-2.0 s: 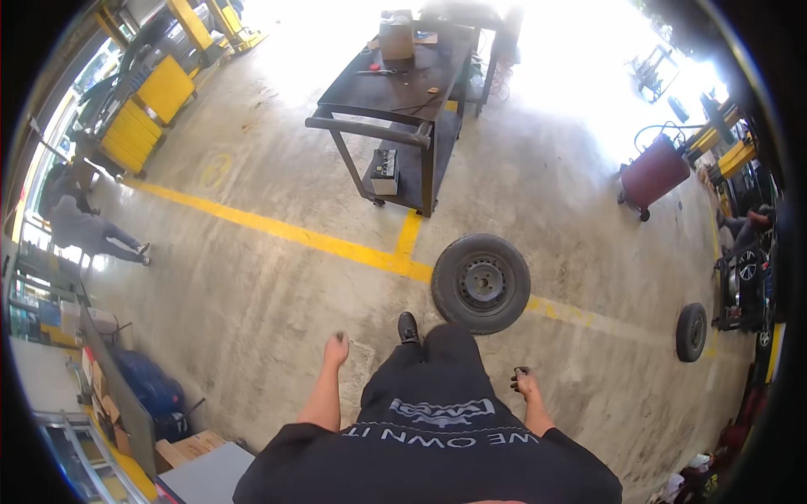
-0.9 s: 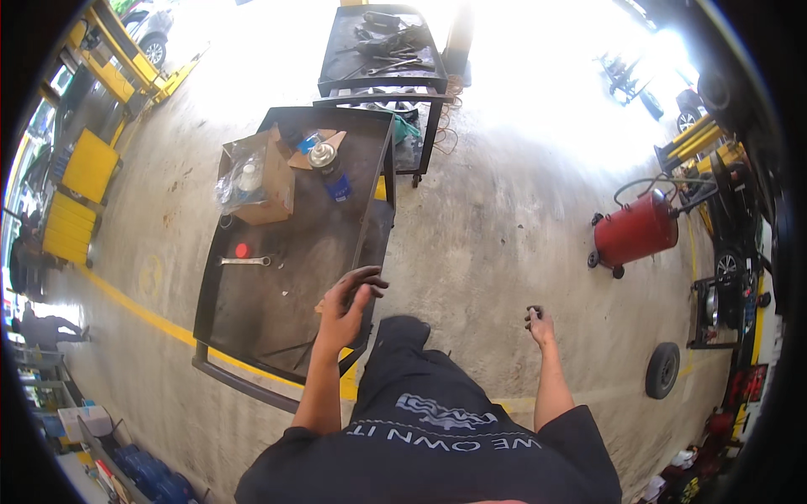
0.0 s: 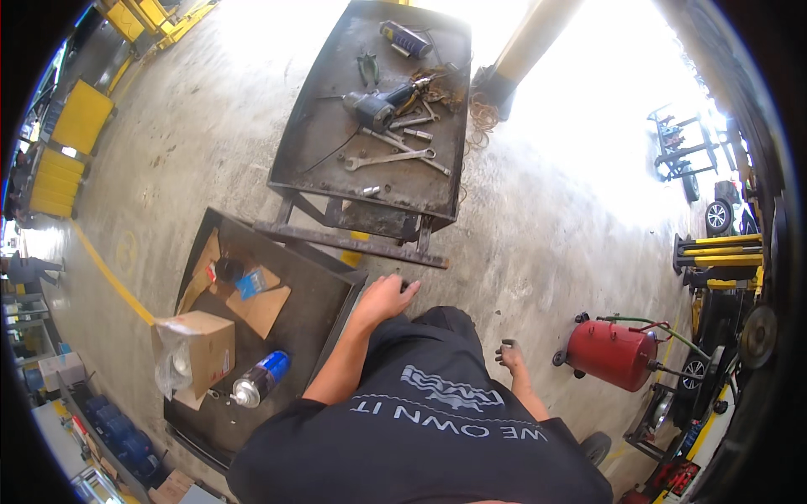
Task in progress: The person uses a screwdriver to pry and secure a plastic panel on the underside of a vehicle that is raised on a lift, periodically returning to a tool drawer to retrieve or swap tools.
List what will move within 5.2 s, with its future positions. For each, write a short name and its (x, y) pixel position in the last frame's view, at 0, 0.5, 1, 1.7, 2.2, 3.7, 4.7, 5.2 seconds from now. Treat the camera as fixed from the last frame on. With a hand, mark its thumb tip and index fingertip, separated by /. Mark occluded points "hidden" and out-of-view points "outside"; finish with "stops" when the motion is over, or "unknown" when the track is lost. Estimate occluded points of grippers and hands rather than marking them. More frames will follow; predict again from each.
left hand: (416, 284)/(402, 287) (410, 261)/(404, 285) (411, 263)/(415, 278) (485, 404)/(492, 396) (391, 464)/(393, 456) outside (156, 436)/(163, 439) (86, 317)/(90, 320)
right hand: (500, 346)/(503, 342) (490, 211)/(489, 213) (471, 193)/(472, 196) (445, 282)/(445, 276) (317, 462)/(308, 461) (202, 449)/(192, 435) (76, 354)/(78, 349) (143, 326)/(148, 329)

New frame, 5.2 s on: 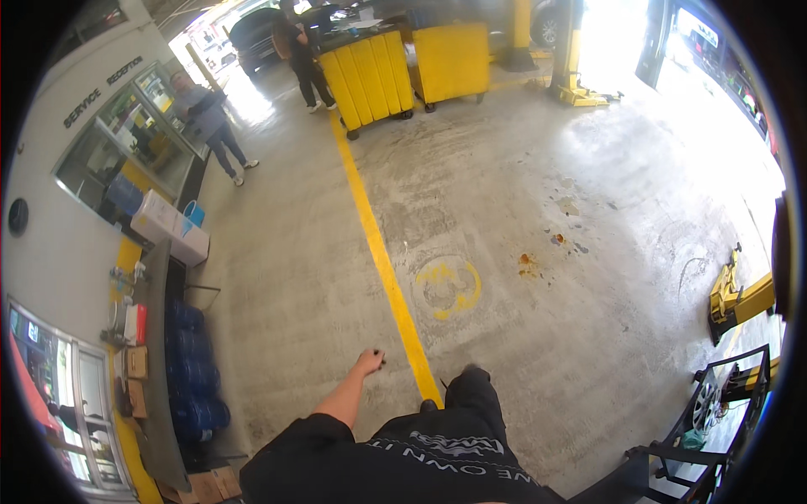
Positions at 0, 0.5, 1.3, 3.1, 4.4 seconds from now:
left hand: (382, 352)/(381, 358) (416, 242)/(411, 251) (472, 90)/(469, 95) (476, 11)/(473, 13) (476, 14)/(475, 16)
right hand: (517, 466)/(513, 469) (541, 256)/(542, 265) (526, 157)/(527, 165) (487, 37)/(488, 40) (448, 48)/(450, 54)

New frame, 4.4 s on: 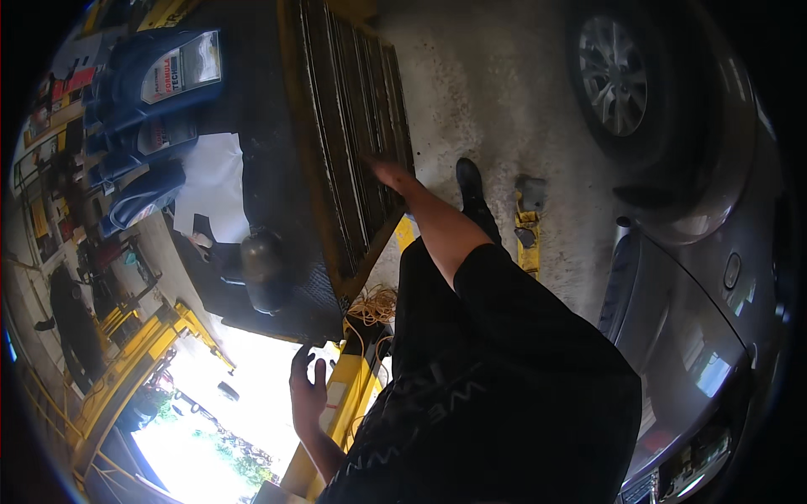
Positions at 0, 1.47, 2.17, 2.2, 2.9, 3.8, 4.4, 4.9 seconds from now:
blue tool cabinet drawer: (376, 132) (415, 124) (415, 136) (415, 135) (415, 125) stops
right hand: (364, 154)/(367, 153) (481, 146)/(483, 153) stops

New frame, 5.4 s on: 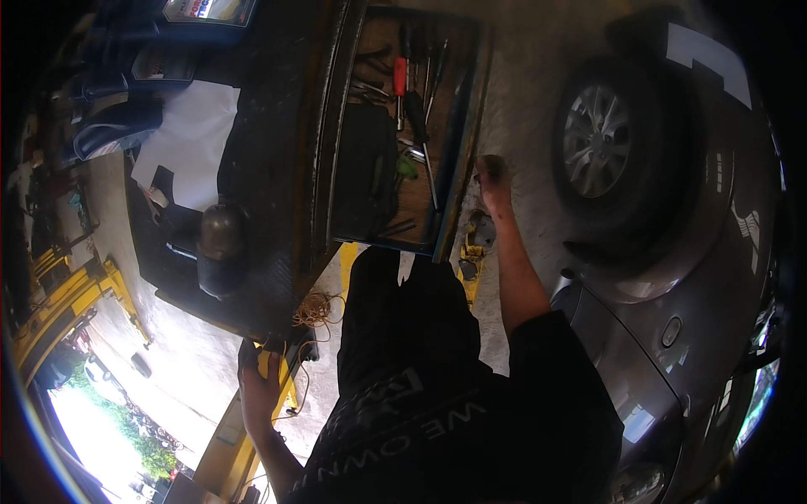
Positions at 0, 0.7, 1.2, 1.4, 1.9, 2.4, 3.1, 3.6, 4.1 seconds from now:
left hand: (273, 354)/(255, 338) (276, 354)/(251, 335) (278, 352)/(254, 334) (279, 353)/(253, 334) (279, 354)/(252, 335) (280, 355)/(253, 336) (287, 356)/(252, 341) (289, 349)/(258, 337) (292, 336)/(257, 328)
right hand: (473, 160)/(476, 161) (468, 67)/(464, 67) (469, 79)/(463, 80) (465, 64)/(449, 58) (457, 70)/(434, 71) (452, 64)/(434, 67) (462, 81)/(463, 83) (455, 105)/(438, 93) (511, 194)/(513, 195)

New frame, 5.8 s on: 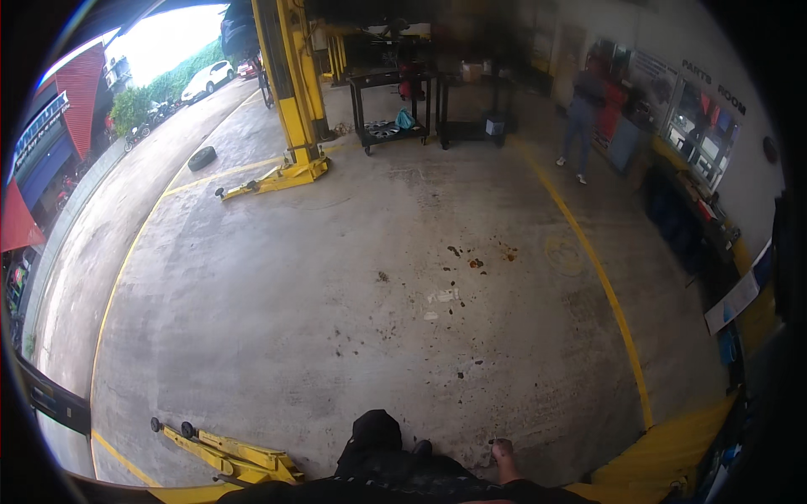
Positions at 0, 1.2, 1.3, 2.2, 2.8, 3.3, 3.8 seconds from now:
small yellow-handled screwdriver: hidden (464, 101) (464, 93) (523, 100) (544, 83) (552, 81) (535, 74)
left hand: (308, 469)/(305, 467) (450, 103)/(452, 105) (455, 96)/(455, 97) (526, 98)/(525, 102) (544, 81)/(545, 84) (550, 78)/(551, 80) (526, 74)/(525, 76)
right hand: (495, 444)/(492, 448) (469, 97)/(466, 100) (469, 89)/(466, 92) (526, 98)/(523, 100) (545, 83)/(545, 86) (552, 80)/(551, 83) (536, 74)/(535, 76)

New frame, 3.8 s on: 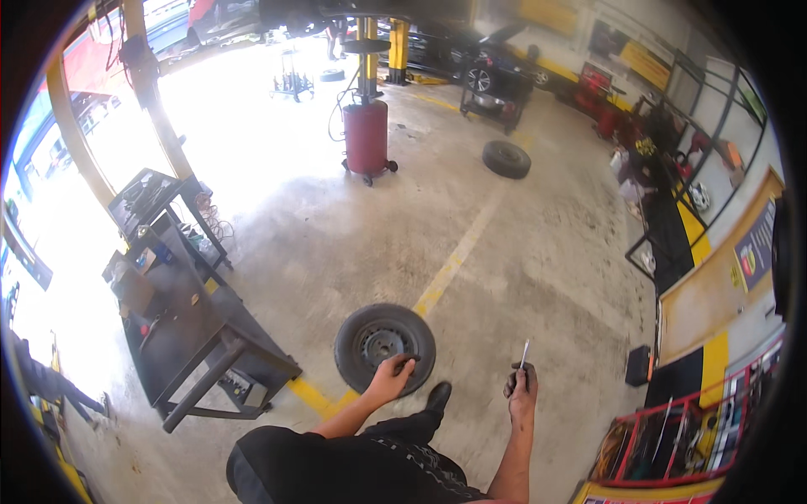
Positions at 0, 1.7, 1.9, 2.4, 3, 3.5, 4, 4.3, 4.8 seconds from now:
small yellow-handled screwdriver: (522, 363) (387, 110) (381, 87) (356, 18) outside outside stops
left hand: (415, 361)/(417, 357) (341, 72)/(342, 71) (345, 66)/(348, 65) (332, 44)/(336, 41) (360, 9)/(349, 3) (349, 3)/(340, 2) stops
right hand: (520, 369)/(513, 367) (390, 110)/(391, 114) (379, 84)/(379, 87) (355, 20)/(358, 21) (370, 3)/(376, 3) outside outside stops

